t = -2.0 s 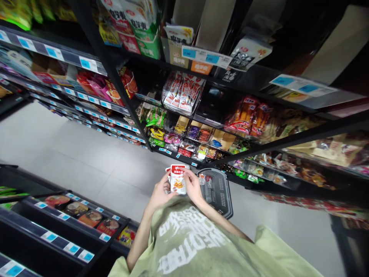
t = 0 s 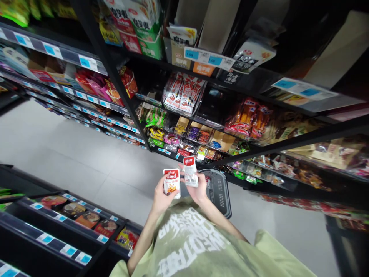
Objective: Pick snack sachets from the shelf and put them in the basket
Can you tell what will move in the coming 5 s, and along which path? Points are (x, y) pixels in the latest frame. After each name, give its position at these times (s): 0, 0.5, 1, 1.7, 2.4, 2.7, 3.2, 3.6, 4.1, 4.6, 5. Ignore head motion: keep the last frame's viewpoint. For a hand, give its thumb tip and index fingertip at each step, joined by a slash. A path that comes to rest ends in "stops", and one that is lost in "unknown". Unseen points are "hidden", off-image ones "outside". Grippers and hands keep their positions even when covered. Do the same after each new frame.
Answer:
red and white snack sachet: (190, 171) (188, 173) (188, 174) (188, 173) (188, 173) (187, 173) (186, 173) (185, 173) (184, 174) (183, 174) (181, 176)
right hand: (194, 172)/(184, 166) (198, 167)/(181, 167) (197, 167)/(180, 166) (198, 167)/(180, 167) (195, 167)/(183, 167) (195, 166)/(182, 167) (193, 167)/(180, 167) (193, 167)/(180, 167) (191, 167)/(179, 167) (190, 167)/(177, 169) (188, 171)/(176, 173)

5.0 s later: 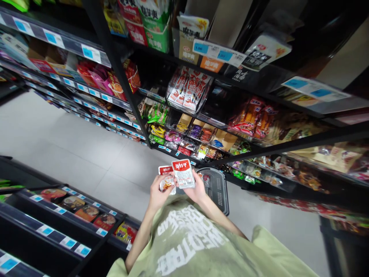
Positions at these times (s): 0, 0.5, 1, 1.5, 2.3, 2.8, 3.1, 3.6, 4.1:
red and white snack sachet: (183, 174) (186, 178) (186, 179) (187, 180) (182, 175) (182, 173) (182, 182) stops
red and white snack sachet: (167, 180) (171, 183) (172, 183) (172, 183) (168, 178) (169, 180) (171, 182) (171, 185) (173, 186)
left hand: (172, 185)/(169, 175) (170, 185)/(176, 182) (178, 187)/(179, 183) (179, 188)/(179, 184) (173, 182)/(173, 179) (170, 179)/(174, 181) (169, 181)/(174, 183) (166, 180)/(174, 187) (176, 185)/(178, 192)
right hand: (190, 169)/(178, 170) (183, 176)/(183, 173) (192, 171)/(185, 176) (193, 172)/(184, 175) (191, 169)/(188, 173) (192, 168)/(190, 170) (194, 181)/(185, 165) (187, 172)/(184, 175) (186, 174)/(183, 177)

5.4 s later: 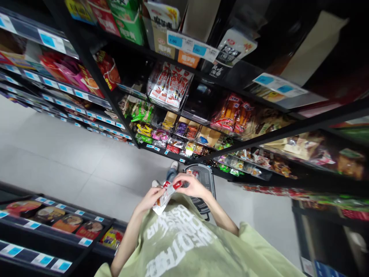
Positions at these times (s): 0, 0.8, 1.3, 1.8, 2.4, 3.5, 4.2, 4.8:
red and white snack sachet: (171, 190) (218, 144) hidden hidden hidden hidden hidden hidden
red and white snack sachet: (161, 198) (155, 183) (156, 179) (158, 175) (157, 176) (152, 181) (156, 183) (159, 180)
left hand: (166, 189)/(165, 197) (156, 179)/(159, 182) (155, 176)/(159, 177) (158, 173)/(162, 174) (159, 177)/(159, 171) (147, 182)/(152, 174) (145, 179)/(156, 176) (148, 177)/(155, 175)
right hand: (174, 191)/(173, 186) (215, 147)/(215, 145) (210, 142)/(212, 142) (210, 143)/(212, 145) (207, 146)/(209, 147) (161, 191)/(154, 191) (167, 188)/(160, 192) (171, 185)/(163, 189)

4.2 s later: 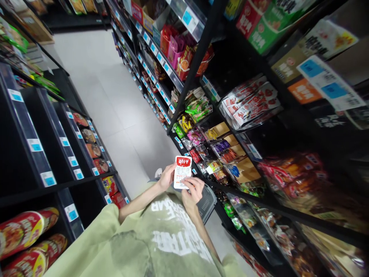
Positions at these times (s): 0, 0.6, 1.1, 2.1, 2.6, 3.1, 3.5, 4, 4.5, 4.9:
left hand: (178, 162)/(185, 166) (180, 163)/(185, 165) (179, 163)/(184, 166) (180, 164)/(185, 167) (180, 164)/(185, 166) (179, 163)/(183, 166) (177, 162)/(183, 161) (179, 164)/(180, 158) stops
right hand: (188, 183)/(182, 181) (191, 183)/(185, 181) (188, 183)/(184, 182) (192, 186)/(185, 184) (192, 185)/(186, 183) (190, 184)/(184, 182) (187, 181)/(187, 182) (184, 176)/(182, 171) stops

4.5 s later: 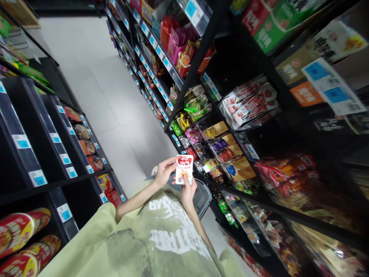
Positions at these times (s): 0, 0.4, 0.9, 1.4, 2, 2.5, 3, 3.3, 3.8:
left hand: (178, 164)/(180, 158) (178, 164)/(180, 158) (179, 164)/(180, 158) (179, 164)/(180, 159) (180, 167)/(181, 161) (184, 167)/(184, 161) (182, 166)/(183, 161) (183, 167)/(185, 164) (189, 177)/(188, 164)
right hand: (184, 174)/(182, 170) (184, 175)/(182, 171) (185, 175)/(183, 172) (190, 175)/(182, 172) (190, 176)/(183, 175) (193, 178)/(186, 177) (192, 178)/(185, 179) (186, 178)/(186, 177) (186, 179)/(186, 177)

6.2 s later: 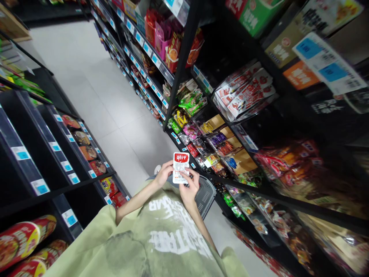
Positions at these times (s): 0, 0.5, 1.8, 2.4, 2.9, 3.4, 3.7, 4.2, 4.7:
red and white snack sachet: (181, 168) (181, 168) (181, 165) (187, 175) (252, 174) hidden hidden hidden hidden
left hand: (176, 169)/(182, 163) (175, 169)/(181, 163) (178, 163)/(171, 153) (184, 172)/(187, 173) unknown
right hand: (183, 177)/(180, 173) (183, 177)/(179, 174) (184, 171)/(185, 171) (194, 175)/(191, 174) (251, 179)/(251, 177) (242, 168)/(246, 168) (238, 168)/(240, 168) (228, 178)/(226, 175) unknown

